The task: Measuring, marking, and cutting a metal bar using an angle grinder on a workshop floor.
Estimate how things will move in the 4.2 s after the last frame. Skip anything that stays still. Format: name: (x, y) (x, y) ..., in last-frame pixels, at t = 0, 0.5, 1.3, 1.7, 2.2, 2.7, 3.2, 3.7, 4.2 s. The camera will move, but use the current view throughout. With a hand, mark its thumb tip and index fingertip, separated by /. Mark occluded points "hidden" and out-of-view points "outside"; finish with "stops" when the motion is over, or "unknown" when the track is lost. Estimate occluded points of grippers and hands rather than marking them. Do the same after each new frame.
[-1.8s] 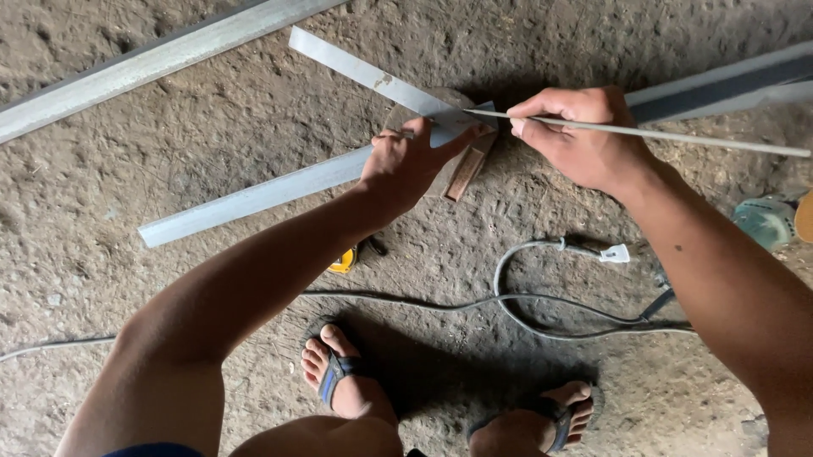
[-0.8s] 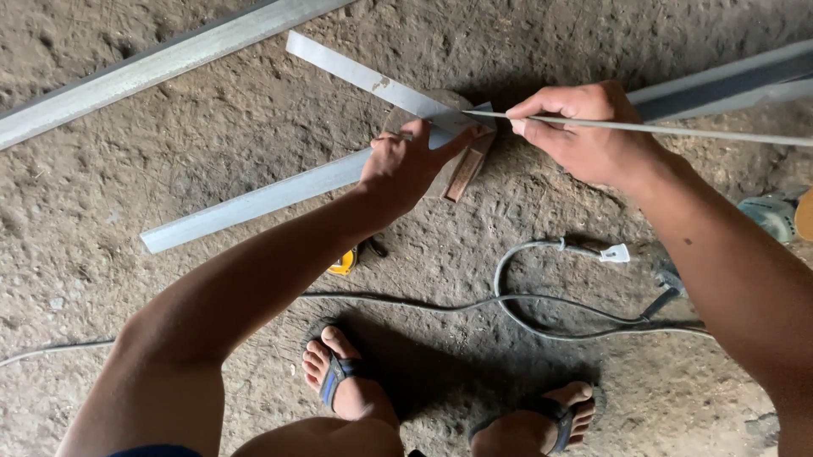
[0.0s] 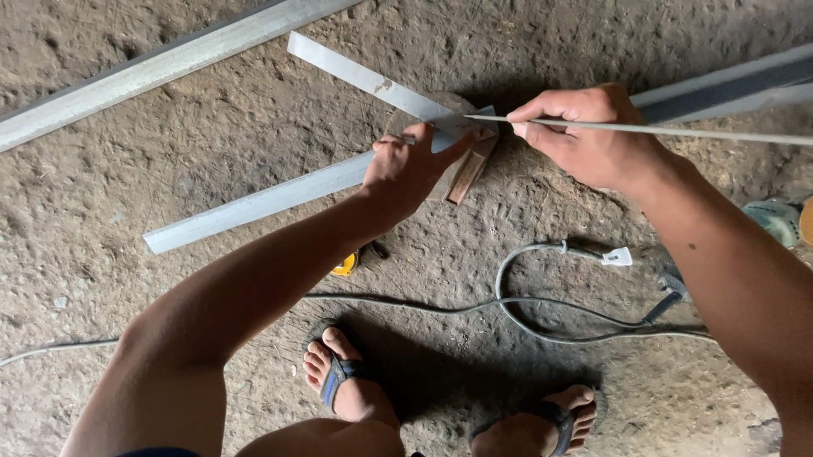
metal try square: (404, 98) (403, 97) (405, 95) (402, 98) (400, 97) (414, 97) (402, 97) (605, 159) (489, 304)
thin metal scribing rod: (635, 128) (637, 131) (668, 125) (626, 137) (644, 147) (528, 225) (497, 230) stops
left hand: (408, 166)/(474, 131) (411, 156)/(477, 131) (417, 155)/(476, 127) (412, 156)/(473, 128) (413, 156)/(472, 129) (417, 155)/(459, 122) (404, 168)/(405, 141) (379, 185)/(384, 167) (367, 181)/(372, 150)
right hand: (518, 133)/(510, 119) (518, 132)/(510, 119) (545, 127)/(535, 117) (529, 129)/(511, 120) (541, 143)/(526, 144) (491, 227)/(488, 250) (452, 176)/(458, 183) (601, 256)/(584, 264) (558, 363)/(549, 358)

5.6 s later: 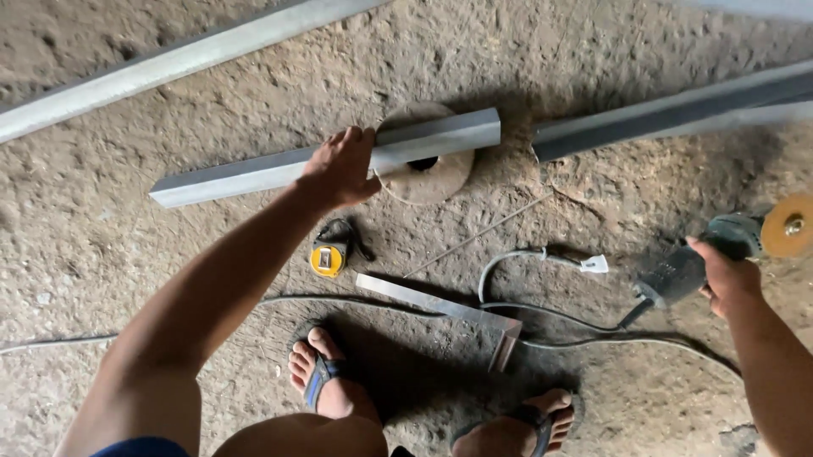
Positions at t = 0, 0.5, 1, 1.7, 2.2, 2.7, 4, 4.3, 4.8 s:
steel angle bar: (325, 160) (323, 162) (323, 162) (323, 162) (323, 162) (323, 162) (297, 179) stops
teal corded angle grinder: (722, 246) (716, 254) (722, 206) (636, 216) (613, 224) (639, 156) (573, 202) (563, 199) (560, 192)
right hand: (688, 238)/(707, 253) (688, 241)/(711, 259) (722, 206)/(710, 195) (637, 225)/(606, 210) (607, 237)/(584, 198) (598, 180)/(599, 148) (583, 232)/(587, 197) (579, 231)/(582, 192) (575, 225)/(582, 178)

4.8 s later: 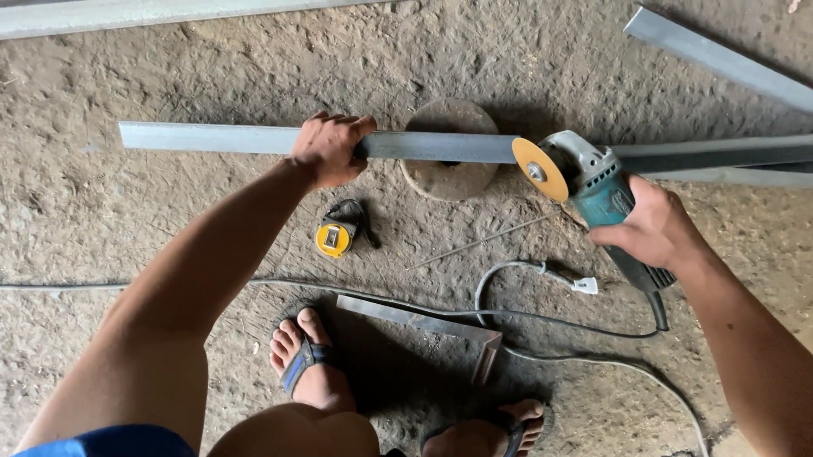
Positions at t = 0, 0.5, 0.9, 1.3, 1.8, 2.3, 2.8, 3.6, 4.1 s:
steel angle bar: (321, 142) (321, 142) (322, 141) (323, 139) (332, 104) (327, 111) (329, 112) (328, 107) (323, 106)
teal corded angle grinder: (603, 201) (600, 197) (603, 195) (612, 195) (628, 211) (623, 220) (614, 228) (610, 221) (610, 210)
left hand: (355, 151)/(376, 140) (354, 152)/(376, 140) (357, 154)/(377, 138) (361, 154)/(383, 136) (368, 134)/(394, 119) (371, 133)/(389, 122) stops
right hand: (590, 240)/(601, 197) (588, 238)/(598, 194) (591, 233)/(602, 196) (596, 231)/(606, 192) (608, 247)/(624, 212) (606, 255)/(618, 223) (599, 263)/(611, 235) (599, 257)/(609, 228) (598, 250)/(609, 221)

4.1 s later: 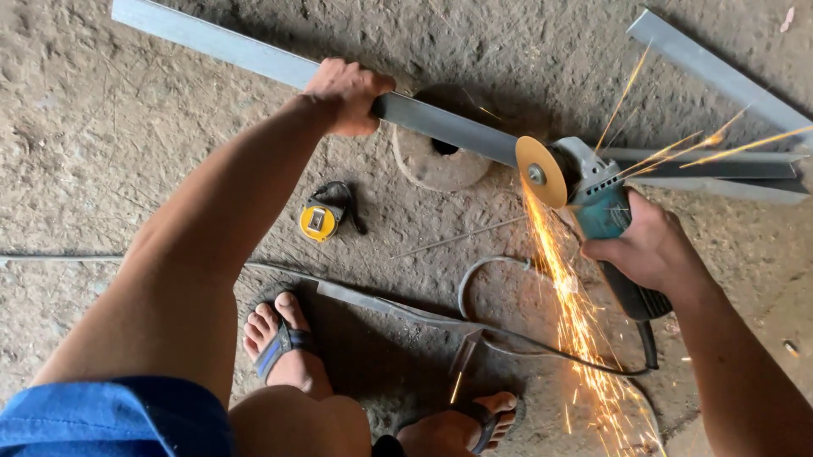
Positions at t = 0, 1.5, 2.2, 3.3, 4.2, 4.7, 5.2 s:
teal corded angle grinder: (603, 213) (596, 226) (595, 219) (591, 209) (590, 201) stops
right hand: (589, 252)/(601, 224) (579, 262)/(595, 240) (579, 253)/(595, 223) (577, 245)/(591, 214) (572, 238)/(589, 211) (570, 233)/(589, 205) (570, 233)/(583, 204)

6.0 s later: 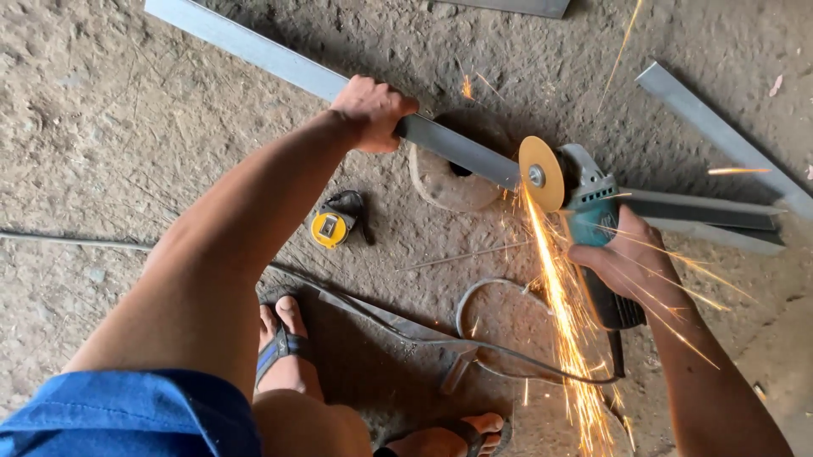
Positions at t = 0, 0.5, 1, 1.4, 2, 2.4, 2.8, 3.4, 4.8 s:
teal corded angle grinder: (593, 222) (595, 220) (604, 251) (600, 249) (600, 243) (604, 246) (607, 245) (603, 248) (619, 238)
left hand: (390, 131)/(405, 122) (390, 130)/(409, 121) (389, 129)/(405, 121) (392, 129)/(407, 120) (391, 134)/(408, 119) (390, 132)/(408, 118) (393, 131)/(408, 117) (391, 127)/(401, 118) (416, 154)/(409, 107)
right hand: (573, 254)/(594, 235) (574, 249)/(596, 224) (585, 281)/(600, 255) (581, 282)/(594, 259) (585, 275)/(600, 253) (587, 276)/(597, 248) (591, 274)/(594, 230) (591, 283)/(599, 247) (603, 276)/(622, 239)

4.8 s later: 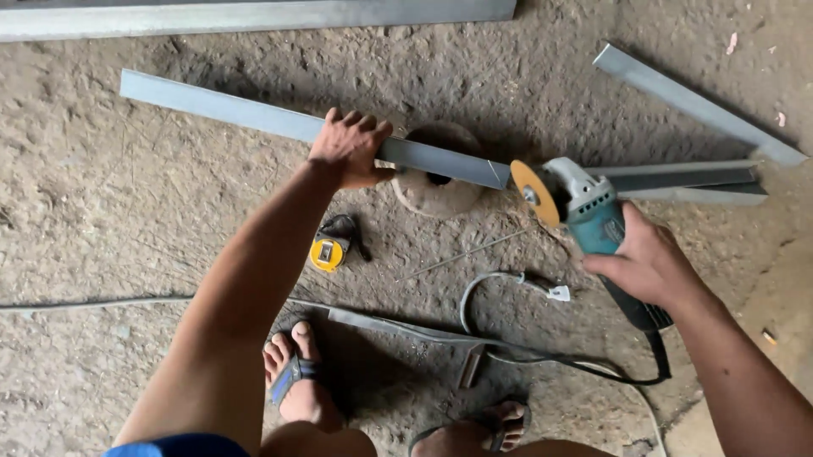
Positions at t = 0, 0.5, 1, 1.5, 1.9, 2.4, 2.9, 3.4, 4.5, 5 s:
left hand: (399, 174)/(386, 131) (410, 173)/(394, 139) (410, 176)/(391, 147) (410, 176)/(391, 149) (418, 174)/(397, 143) stops
right hand: (585, 265)/(599, 227) (571, 266)/(588, 227) (561, 262)/(586, 221) (555, 259)/(582, 222) (568, 255)/(579, 225) (571, 261)/(580, 238) (569, 260)/(577, 231) (570, 260)/(580, 235) (570, 266)/(576, 231) (570, 257)/(578, 233)

